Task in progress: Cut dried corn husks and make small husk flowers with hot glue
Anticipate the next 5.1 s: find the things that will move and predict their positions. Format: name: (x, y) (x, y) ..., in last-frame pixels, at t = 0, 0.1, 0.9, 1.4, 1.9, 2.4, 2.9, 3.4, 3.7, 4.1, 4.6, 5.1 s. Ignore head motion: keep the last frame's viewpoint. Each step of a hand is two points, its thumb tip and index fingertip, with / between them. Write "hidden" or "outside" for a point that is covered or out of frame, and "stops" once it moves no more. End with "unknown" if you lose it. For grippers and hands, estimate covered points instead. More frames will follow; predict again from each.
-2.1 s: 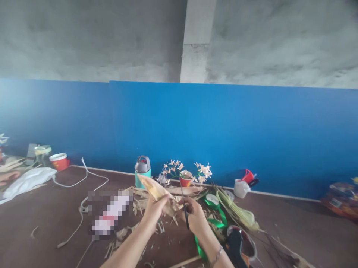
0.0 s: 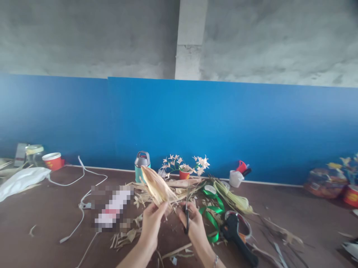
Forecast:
dried corn husk: (157, 186) (147, 184) (152, 188) (152, 189) (151, 189) (152, 189) (154, 187) (156, 186) (157, 185) (161, 184) (163, 184) (157, 185)
black-handled scissors: (187, 216) (181, 217) (176, 224) (176, 223) (176, 220) (176, 221) (177, 222) (179, 223) (180, 223) (182, 223) (183, 223) (181, 226)
left hand: (169, 202)/(169, 205) (161, 197)/(159, 201) (166, 200)/(164, 206) (166, 200)/(165, 205) (165, 199)/(164, 205) (166, 199)/(164, 203) (166, 200)/(165, 205) (166, 202)/(165, 206) (167, 202)/(167, 205) (167, 203)/(167, 205) (166, 204)/(166, 201) (165, 202)/(165, 199)
right hand: (176, 211)/(180, 209) (172, 216)/(173, 218) (165, 227)/(166, 224) (165, 228)/(166, 224) (166, 229)/(166, 228) (165, 228)/(167, 231) (166, 228)/(168, 230) (167, 228)/(169, 230) (168, 229)/(170, 230) (171, 230)/(173, 233) (172, 231)/(176, 233) (170, 236)/(173, 232)

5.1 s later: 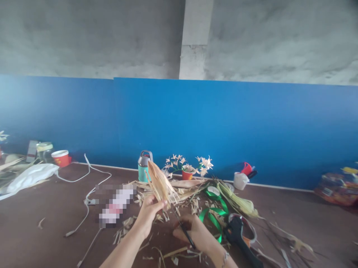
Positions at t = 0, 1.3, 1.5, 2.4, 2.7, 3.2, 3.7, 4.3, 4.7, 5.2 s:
dried corn husk: (159, 184) (159, 185) (158, 185) (159, 188) (160, 188) (160, 190) (162, 191) (163, 193) (150, 186) (156, 182)
left hand: (167, 201)/(167, 199) (167, 203)/(165, 199) (168, 203)/(166, 199) (172, 204)/(169, 200) (172, 205)/(169, 200) (172, 205)/(169, 201) (174, 207)/(171, 203) (175, 208)/(173, 203) (164, 199)/(161, 195) (164, 200)/(163, 197)
right hand: (172, 236)/(174, 232) (178, 230)/(177, 232) (178, 230)/(178, 232) (175, 228)/(176, 229) (176, 228)/(177, 230) (176, 228)/(177, 230) (176, 226)/(176, 229) (179, 226)/(177, 230) (174, 226)/(175, 222) (174, 227)/(176, 227)

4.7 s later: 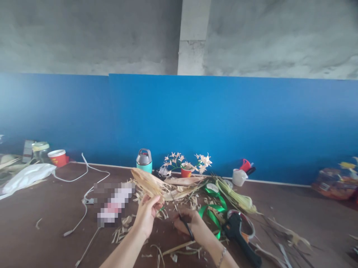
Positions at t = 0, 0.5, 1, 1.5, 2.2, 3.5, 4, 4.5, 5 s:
dried corn husk: (148, 184) (155, 180) (162, 179) (162, 178) (164, 180) (157, 186) (147, 185) (155, 187) (154, 187)
black-handled scissors: (183, 220) (182, 220) (183, 223) (182, 223) (182, 222) (189, 211) (180, 225) (181, 222) (181, 220)
left hand: (162, 196)/(160, 193) (163, 197)/(162, 195) (165, 199)/(166, 195) (163, 198)/(163, 193) (166, 199)/(166, 194) (167, 199)/(166, 198) (160, 194)/(157, 193) (167, 202)/(166, 198) (167, 201)/(165, 198)
right hand: (173, 224)/(174, 220) (173, 224)/(175, 224) (172, 229)/(174, 232) (172, 229)/(174, 233) (173, 229)/(175, 233) (186, 209)/(185, 206) (171, 232)/(172, 232) (171, 226)/(172, 227) (169, 226)/(173, 230)

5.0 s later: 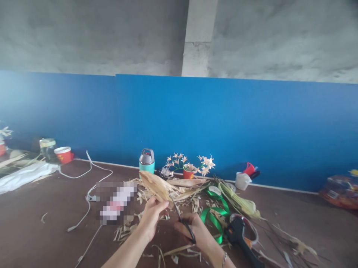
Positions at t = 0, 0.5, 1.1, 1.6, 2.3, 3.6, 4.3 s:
dried corn husk: (156, 187) (158, 186) (160, 186) (163, 184) (168, 182) (162, 185) (161, 185)
right hand: (171, 227)/(175, 231) (172, 228)/(174, 231) (173, 229)/(175, 231) (175, 232)/(177, 234) (178, 232)/(179, 233) (179, 234)/(177, 232) (181, 230)/(179, 234)

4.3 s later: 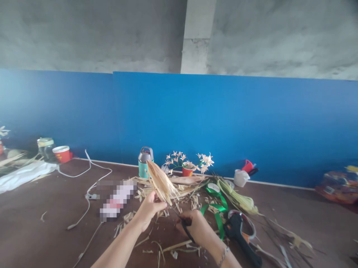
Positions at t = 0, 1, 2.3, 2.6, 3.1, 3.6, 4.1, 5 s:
dried corn husk: (161, 182) (159, 185) (160, 187) (160, 186) (159, 180) (152, 179) (156, 181) (146, 177)
black-handled scissors: (183, 222) (183, 220) (183, 220) (183, 220) (184, 221) (182, 221) (182, 220) (200, 231)
left hand: (168, 204)/(167, 193) (172, 203)/(169, 195) (173, 204)/(170, 197) (173, 203)/(170, 197) (169, 198)/(168, 194) (166, 196)/(165, 191) (169, 199)/(168, 193) (159, 190)/(157, 188)
right hand: (180, 227)/(178, 230) (179, 224)/(177, 229) (175, 225)/(174, 227) (174, 225)/(174, 226) (174, 226)/(175, 226) (173, 227)/(175, 227) (172, 228)/(174, 227) (201, 238)/(206, 245)

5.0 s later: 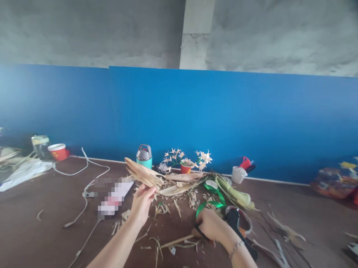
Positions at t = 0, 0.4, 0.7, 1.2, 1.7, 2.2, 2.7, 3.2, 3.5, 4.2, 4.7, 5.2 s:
dried corn husk: (144, 174) (142, 174) (144, 174) (147, 173) (153, 178) (157, 181) (158, 181) (158, 179) (157, 179) (163, 177) (166, 177) (168, 178)
black-handled scissors: (198, 227) (199, 228) (196, 222) (193, 221) (182, 222) (180, 219) (180, 217) (181, 218) (181, 218) (182, 218) stops
left hand: (157, 188)/(155, 185) (156, 188)/(154, 184) (157, 188)/(155, 186) (158, 189)/(156, 187) (165, 195)/(163, 192) (168, 199)/(167, 191) (168, 198)/(167, 193) (168, 198)/(167, 191) (169, 198)/(168, 191) (169, 199)/(169, 192) (169, 201)/(169, 190) (168, 203)/(171, 189)
right hand: (199, 233)/(203, 240) (199, 232)/(203, 240) (195, 227)/(197, 233) (190, 225)/(193, 233) (172, 227)/(173, 227) (168, 223)/(172, 222) (169, 220)/(172, 222) (171, 220)/(172, 223) (169, 220)/(172, 221) (170, 220)/(174, 223) (172, 221)/(176, 225) (176, 222)/(178, 225)

